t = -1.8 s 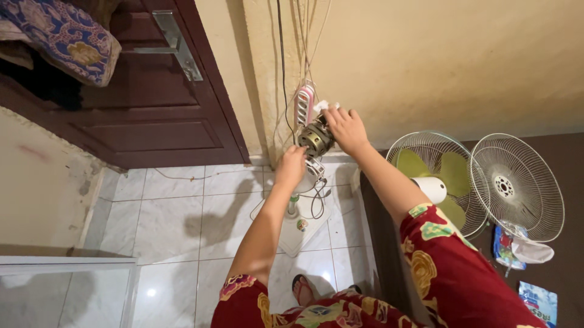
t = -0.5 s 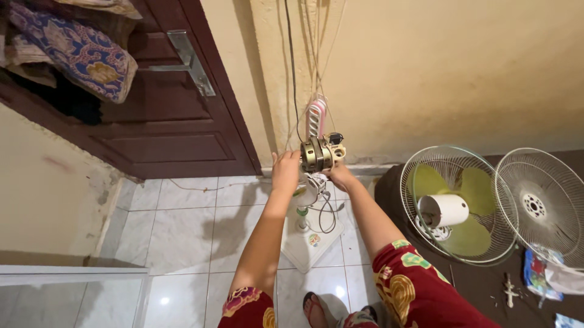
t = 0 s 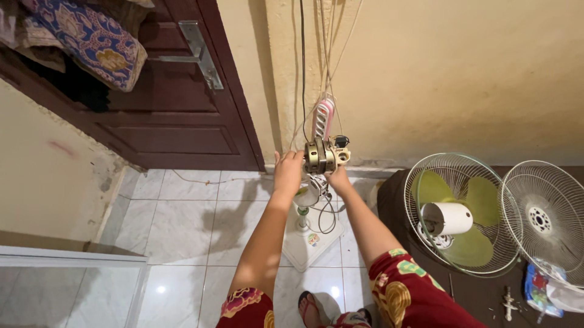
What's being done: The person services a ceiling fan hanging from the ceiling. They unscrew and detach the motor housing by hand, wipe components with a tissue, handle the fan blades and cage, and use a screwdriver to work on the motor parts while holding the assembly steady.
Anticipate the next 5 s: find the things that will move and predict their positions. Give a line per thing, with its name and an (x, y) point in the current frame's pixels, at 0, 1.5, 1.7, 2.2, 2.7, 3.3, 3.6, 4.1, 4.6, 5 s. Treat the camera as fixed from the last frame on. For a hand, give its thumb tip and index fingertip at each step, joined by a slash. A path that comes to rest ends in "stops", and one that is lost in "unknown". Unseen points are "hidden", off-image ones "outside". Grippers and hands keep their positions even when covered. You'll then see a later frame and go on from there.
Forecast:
standing fan body with exposed motor: (311, 182) (319, 189) (319, 188) (315, 202) (315, 206) (322, 220) (322, 218) (323, 216) (328, 210) (331, 203)
white tissue: hidden (329, 184) (356, 182) hidden hidden (336, 172) (341, 179) (346, 169) (354, 160) (356, 157)
left hand: (298, 161)/(302, 155) (311, 163)/(316, 155) (308, 162)/(314, 154) (310, 180)/(310, 167) (306, 185)/(301, 181) (319, 196)/(320, 207) (322, 195)/(327, 202) (321, 204)/(304, 164) (338, 189)/(324, 159) (339, 180)/(325, 151)
right hand: (317, 166)/(320, 153) (336, 188)/(334, 183) (346, 181)/(349, 182) (319, 202)/(321, 190) (324, 200)/(321, 188) (325, 190)/(320, 182) (339, 173)/(333, 177) (343, 171)/(337, 171) (339, 161)/(342, 157) (338, 160)/(344, 155)

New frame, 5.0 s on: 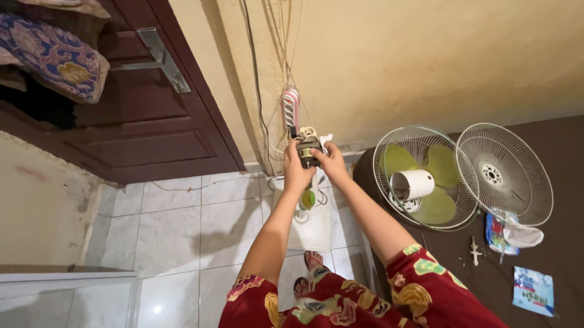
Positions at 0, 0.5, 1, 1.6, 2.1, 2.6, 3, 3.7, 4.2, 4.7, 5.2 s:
white tissue: (326, 140) (326, 147) (350, 169) (375, 165) (385, 166) (399, 176) (405, 155) (317, 154) (295, 139) (277, 151) (260, 147)
white plastic motor cover: (412, 184) (412, 184) (412, 184) (412, 184) (412, 184) (406, 185) (398, 173) (338, 150) (321, 146) (307, 156) (298, 157)
left hand: (313, 165)/(297, 139) (315, 171)/(298, 145) (308, 169)/(293, 140) (367, 164)/(366, 165) (370, 167)/(363, 152) (342, 178)/(337, 170) (347, 182)/(347, 179) (310, 161)/(324, 153) (291, 145)/(308, 155) (268, 150)/(289, 147) (258, 154)/(276, 146)
right hand: (310, 145)/(315, 141) (312, 154)/(316, 149) (347, 163)/(346, 165) (378, 161)/(374, 158) (392, 162)/(389, 157) (382, 192)/(393, 174) (406, 166)/(404, 160) (330, 180)/(325, 157) (301, 180)/(302, 148) (281, 170)/(276, 148) (265, 165)/(259, 147)

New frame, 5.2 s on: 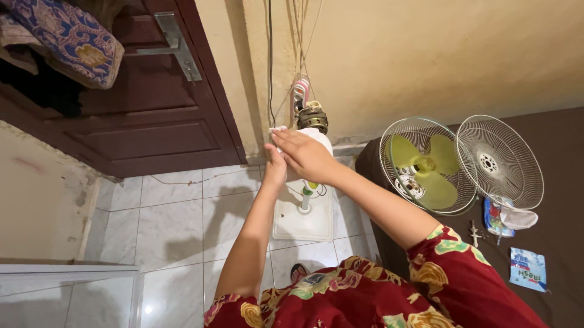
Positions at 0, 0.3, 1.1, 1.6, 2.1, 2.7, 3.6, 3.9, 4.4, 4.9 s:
white tissue: (277, 133) (279, 129) (282, 122) (338, 123) (329, 96) (321, 99) (347, 144) (340, 150) (338, 139) (321, 105)
white plastic motor cover: (310, 145) (312, 158) (324, 133) (323, 119) (326, 123) (340, 129) (326, 124) (340, 122) (327, 117) (323, 130)
left hand: (269, 143)/(285, 136) (302, 156)/(304, 152) (278, 135)/(293, 125) (275, 126)/(292, 112) (293, 126)/(300, 117) (325, 147)/(320, 134) (281, 133)/(301, 130) (303, 126)/(282, 115) (285, 108)/(300, 105) (298, 120)/(294, 110)
right hand: (283, 151)/(275, 133) (291, 129)/(289, 133) (326, 115)/(310, 114) (321, 146)/(336, 120) (323, 130)/(320, 108) (331, 102)/(317, 107) (343, 123)/(329, 122) (339, 128)/(328, 124) (351, 129)/(342, 126) (323, 127)/(318, 115)

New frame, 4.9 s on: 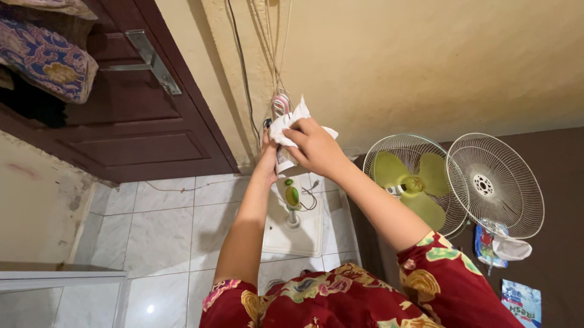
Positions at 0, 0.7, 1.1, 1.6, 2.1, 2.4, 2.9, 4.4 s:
white tissue: (291, 123) (332, 117) (347, 143) (279, 156) (277, 155) (281, 159) (287, 166) (284, 158)
left hand: (278, 135)/(277, 124) (258, 137)/(277, 132) (250, 134)/(276, 131) (254, 137)/(279, 130) (259, 136)/(284, 132) (274, 138)/(291, 134) (273, 142)/(290, 133) (272, 132)/(289, 130)
right hand: (293, 146)/(289, 134) (335, 119)/(337, 124) (367, 127)/(348, 124) (289, 169)/(280, 158) (304, 165)/(290, 156) (285, 167)/(284, 164) (276, 190)/(282, 171) (275, 212)/(281, 161)

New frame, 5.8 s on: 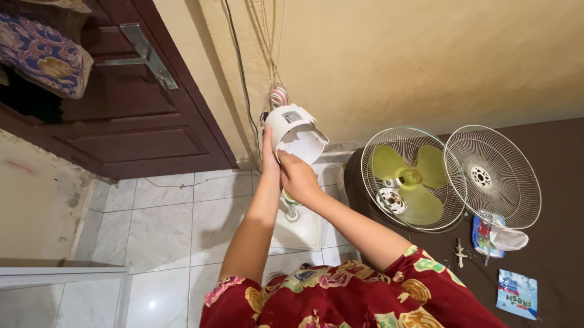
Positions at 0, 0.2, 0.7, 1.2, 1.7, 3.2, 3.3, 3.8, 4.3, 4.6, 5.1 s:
white tissue: hidden hidden hidden (303, 159) (327, 148) hidden hidden (286, 144) hidden hidden hidden
white plastic motor cover: (296, 134) (293, 143) (305, 141) (294, 140) (294, 141) (291, 132) (289, 131) (279, 126) (287, 132) (298, 130) (295, 125)
left hand: (267, 125)/(284, 119) (273, 128)/(285, 126) (293, 128)/(286, 128) (282, 120)/(274, 120) (270, 128)/(288, 123) (275, 114)/(288, 115) (275, 115)/(281, 118) (265, 108)/(262, 119) (279, 116)/(263, 127) (289, 114)/(268, 117) (290, 112)/(266, 115)
right hand: (284, 169)/(280, 157) (288, 173)/(281, 162) (289, 158)/(285, 155) (317, 166)/(307, 159) (345, 152)/(334, 139) (293, 158)/(291, 154) (289, 155)/(287, 149) (287, 161)/(287, 157) (285, 156)/(280, 149) (282, 140)/(279, 120) (277, 136)/(275, 123)

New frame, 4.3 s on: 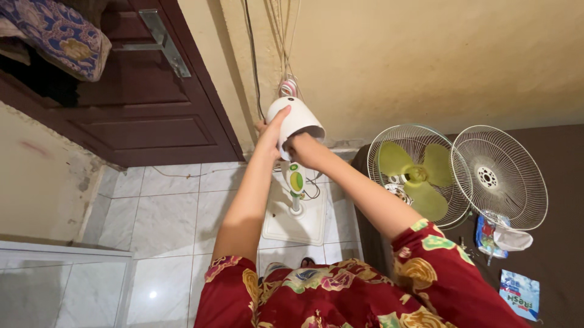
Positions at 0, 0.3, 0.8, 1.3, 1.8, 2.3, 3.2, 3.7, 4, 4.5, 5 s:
white tissue: hidden hidden hidden hidden (319, 151) (313, 139) (374, 186) (393, 197) (410, 213) (427, 271) (440, 311)
white plastic motor cover: (295, 124) (306, 122) (304, 117) (302, 119) (261, 97) (293, 109) (354, 152) (378, 165) (391, 180) (421, 216) (407, 198)
left hand: (288, 107)/(272, 118) (298, 105)/(277, 109) (299, 103)/(275, 106) (301, 106)/(274, 106) (267, 99)/(230, 81) (284, 105)/(269, 91) (350, 154)/(324, 140) (377, 172)/(353, 151) (395, 190)/(371, 163) (423, 221)/(400, 198) (418, 202)/(392, 178)
right hand: (292, 148)/(288, 141) (290, 131)/(288, 112) (285, 128)/(284, 114) (293, 136)/(293, 117) (332, 145)/(335, 145) (310, 114)/(310, 116) (380, 164)/(372, 162) (400, 177)/(393, 172) (415, 197)/(410, 192) (428, 261)/(431, 258) (443, 280)/(449, 279)

